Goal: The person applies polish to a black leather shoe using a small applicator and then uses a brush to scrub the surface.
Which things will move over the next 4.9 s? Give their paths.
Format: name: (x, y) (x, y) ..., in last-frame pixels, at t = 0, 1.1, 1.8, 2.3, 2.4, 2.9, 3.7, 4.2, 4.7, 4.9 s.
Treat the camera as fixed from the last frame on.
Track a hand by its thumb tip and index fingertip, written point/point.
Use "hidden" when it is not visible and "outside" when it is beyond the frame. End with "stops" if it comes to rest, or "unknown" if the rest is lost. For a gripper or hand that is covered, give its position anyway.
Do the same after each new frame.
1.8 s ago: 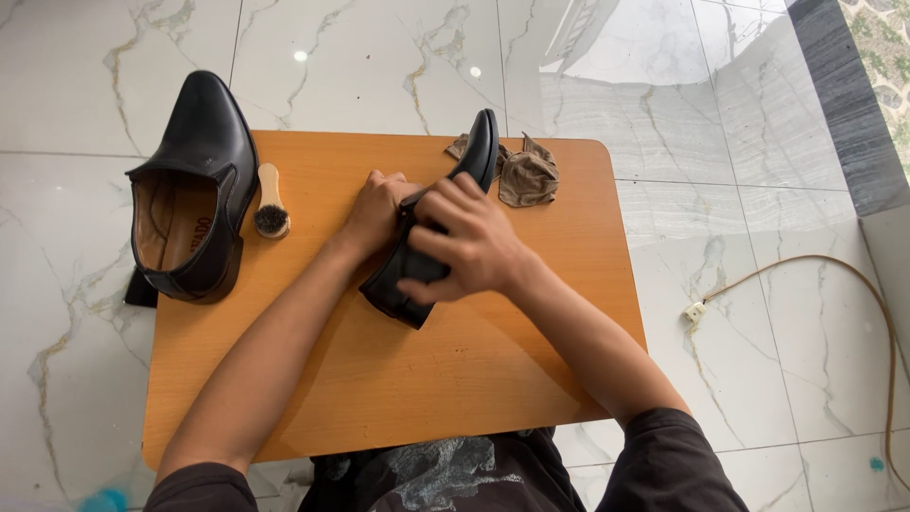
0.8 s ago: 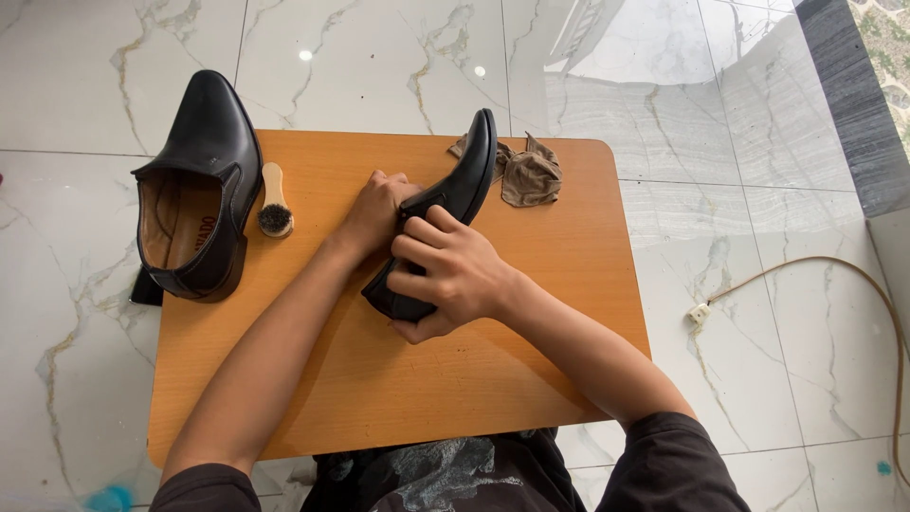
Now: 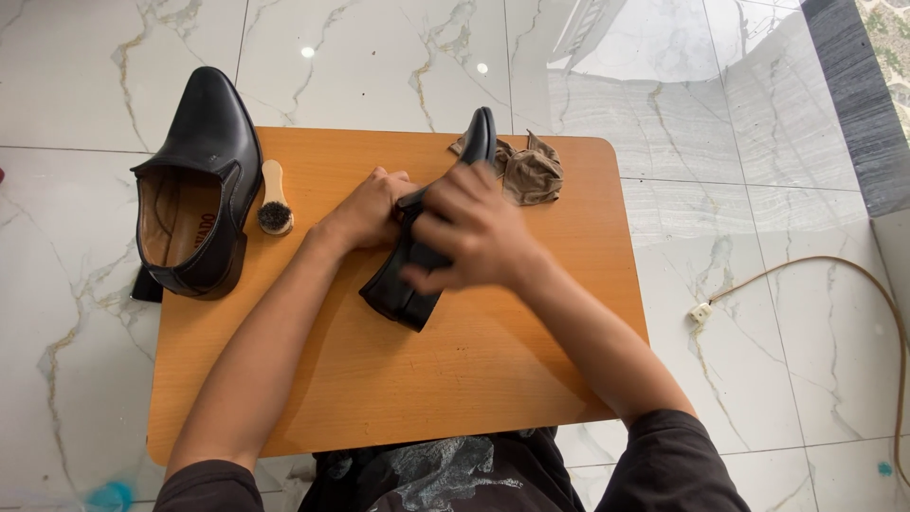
black oval polishing brush: (435, 239) (411, 279) (414, 275) (398, 307) (409, 285) (420, 266) (399, 310) (413, 270) (432, 252) (426, 258)
left hand: (414, 227)/(414, 215) (394, 227)/(395, 222) (391, 224)/(404, 211) (392, 230)/(397, 221) (392, 229)/(395, 224) (389, 237)/(399, 225) (393, 224)/(395, 226) (396, 225)/(399, 219) (387, 231)/(396, 218) (387, 230)/(398, 220)
right hand: (409, 265)/(431, 230) (381, 305)/(401, 265) (386, 299)/(412, 260) (373, 341)/(388, 294) (381, 316)/(404, 274) (389, 297)/(413, 253) (375, 344)/(387, 297) (386, 302)/(410, 259) (399, 277)/(429, 233) (393, 286)/(421, 242)

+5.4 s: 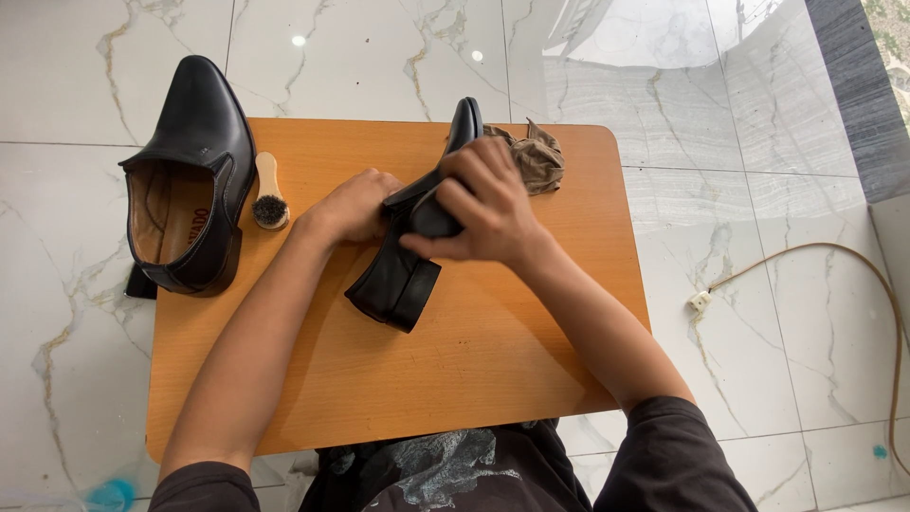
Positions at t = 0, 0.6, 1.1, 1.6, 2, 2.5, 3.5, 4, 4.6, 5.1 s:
black leather shoe: (418, 220) (433, 215) (434, 211) (433, 215) (433, 214) (432, 213) (433, 215) (436, 207) (440, 184) (422, 127)
black oval polishing brush: (441, 210) (435, 229) (439, 215) (435, 227) (435, 234) (417, 262) (434, 232) (452, 206) (454, 202) (481, 171)
left hand: (380, 224)/(392, 214) (403, 218)/(415, 210) (399, 202)/(402, 213) (398, 202)/(408, 203) (400, 201)/(415, 201) (397, 202)/(410, 203) (400, 203)/(411, 205) (399, 200)/(407, 202) (415, 187)/(421, 183) (350, 137)/(359, 89)
right hand: (401, 235)/(450, 201) (397, 252)/(436, 219) (403, 238)/(446, 203) (401, 250)/(440, 218) (400, 262)/(441, 227) (385, 291)/(423, 250) (403, 259)/(444, 225) (417, 230)/(457, 194) (419, 223)/(467, 195) (464, 135)/(500, 167)

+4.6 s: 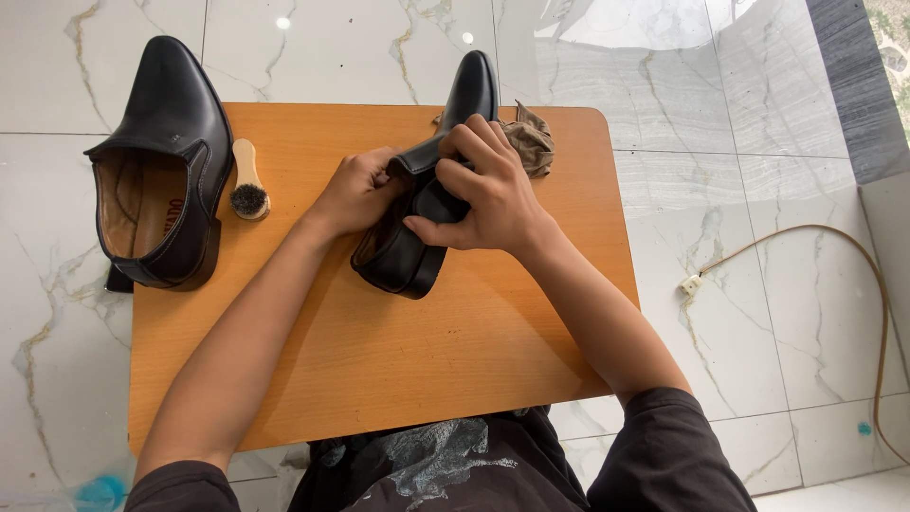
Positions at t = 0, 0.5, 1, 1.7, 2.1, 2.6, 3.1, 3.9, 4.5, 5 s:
black leather shoe: (431, 178) (409, 119) (401, 170) (406, 213) (409, 224) (407, 219) (415, 213) (409, 218) stops
black oval polishing brush: (444, 196) (472, 164) (473, 152) (430, 220) (415, 252) (396, 289) (376, 322) (406, 273) (372, 348) (374, 331)
left hand: (405, 181)/(411, 177) (334, 131)/(343, 80) (369, 158)/(412, 151) (400, 164)/(408, 111) (426, 169)/(432, 126) (427, 171)/(430, 119) (426, 169)/(432, 123) (420, 165)/(427, 129) (423, 165)/(428, 130) (417, 169)/(424, 135)
right hand: (408, 218)/(457, 189) (453, 127)/(491, 159) (468, 121)/(504, 143) (394, 242)/(426, 209) (384, 280)/(415, 239) (370, 314)/(392, 276) (353, 354)/(376, 315) (375, 299)/(412, 267) (350, 376)/(376, 345) (351, 359)/(380, 329)

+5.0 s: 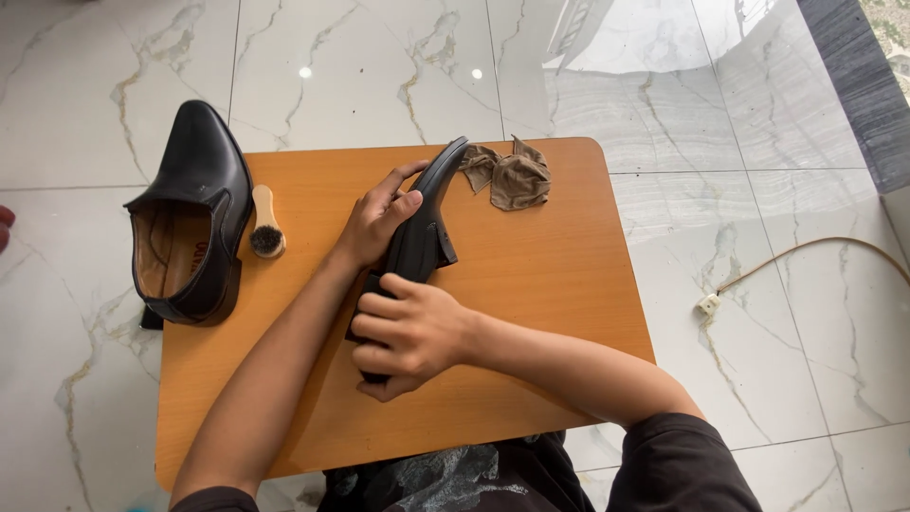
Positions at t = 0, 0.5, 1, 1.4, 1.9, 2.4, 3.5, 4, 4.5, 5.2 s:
black oval polishing brush: (380, 351) (388, 329) (410, 292) (410, 236) (421, 237) (447, 198) (422, 250) (417, 263) (423, 251) (453, 209)
right hand: (360, 379)/(385, 349) (369, 361)/(388, 328) (382, 317)/(414, 283) (377, 269)/(415, 215) (401, 265)/(428, 229) (414, 233)/(446, 203) (396, 281)/(439, 238) (393, 299)/(436, 245) (403, 288)/(441, 231) (424, 233)/(462, 199)

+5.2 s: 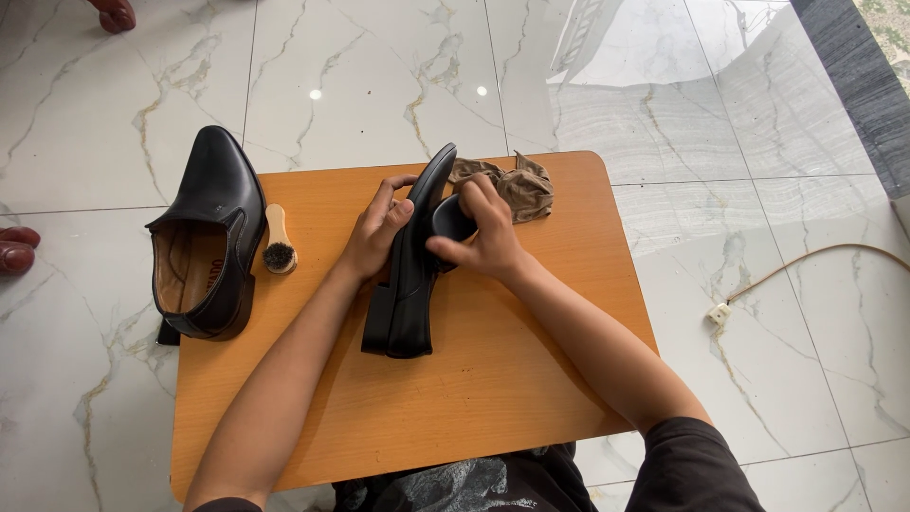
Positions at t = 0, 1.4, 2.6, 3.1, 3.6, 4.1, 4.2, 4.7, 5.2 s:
black leather shoe: (409, 256) (409, 250) (398, 250) (396, 253) (373, 252) (354, 272) stops
black oval polishing brush: (454, 220) (451, 221) (438, 217) (435, 224) (421, 232) (394, 258) (378, 285) (395, 260) (403, 251)
left hand: (408, 203)/(415, 181) (407, 198)/(414, 177) (391, 201)/(400, 171) (395, 206)/(403, 172) (363, 218)/(393, 158) (346, 203)/(393, 160) (356, 205)/(404, 168) stops
right hand: (425, 244)/(462, 211) (424, 246)/(461, 211) (422, 245)/(448, 205) (419, 247)/(447, 210) (417, 256)/(439, 221) (387, 290)/(417, 244) (379, 319)/(406, 267) (388, 298)/(418, 253) (391, 286)/(410, 227)

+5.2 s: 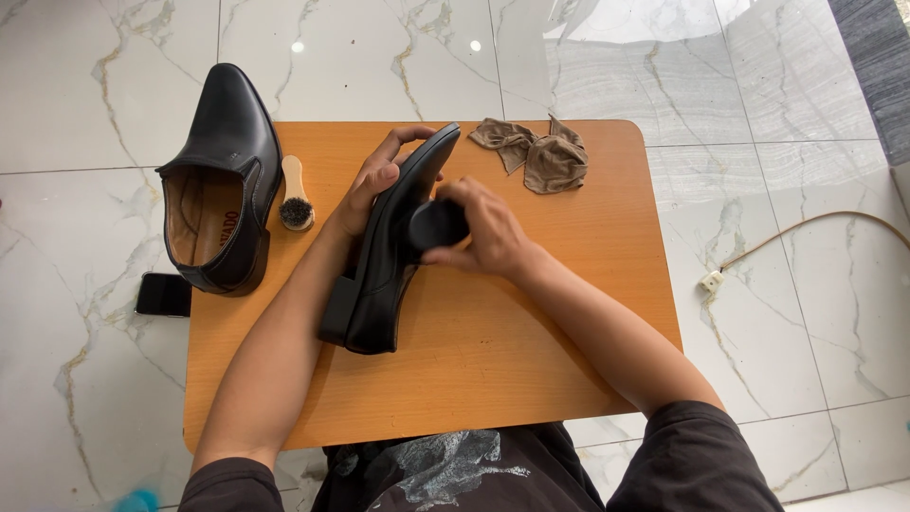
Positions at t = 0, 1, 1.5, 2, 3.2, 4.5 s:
black leather shoe: (384, 242) (396, 243) (409, 246) (405, 249) (407, 250) (400, 240)
black oval polishing brush: (437, 225) (476, 145) (456, 166) (452, 187) (446, 196) (426, 188)
left hand: (394, 174)/(429, 134) (391, 170)/(442, 149) (410, 173)/(442, 130) (407, 179)/(444, 136) (411, 180)/(447, 147) (381, 163)/(415, 129)
right hand: (423, 260)/(444, 199) (452, 176)/(484, 114) (438, 195)/(457, 125) (436, 221)/(453, 152) (435, 231)/(452, 161) (416, 224)/(422, 150)

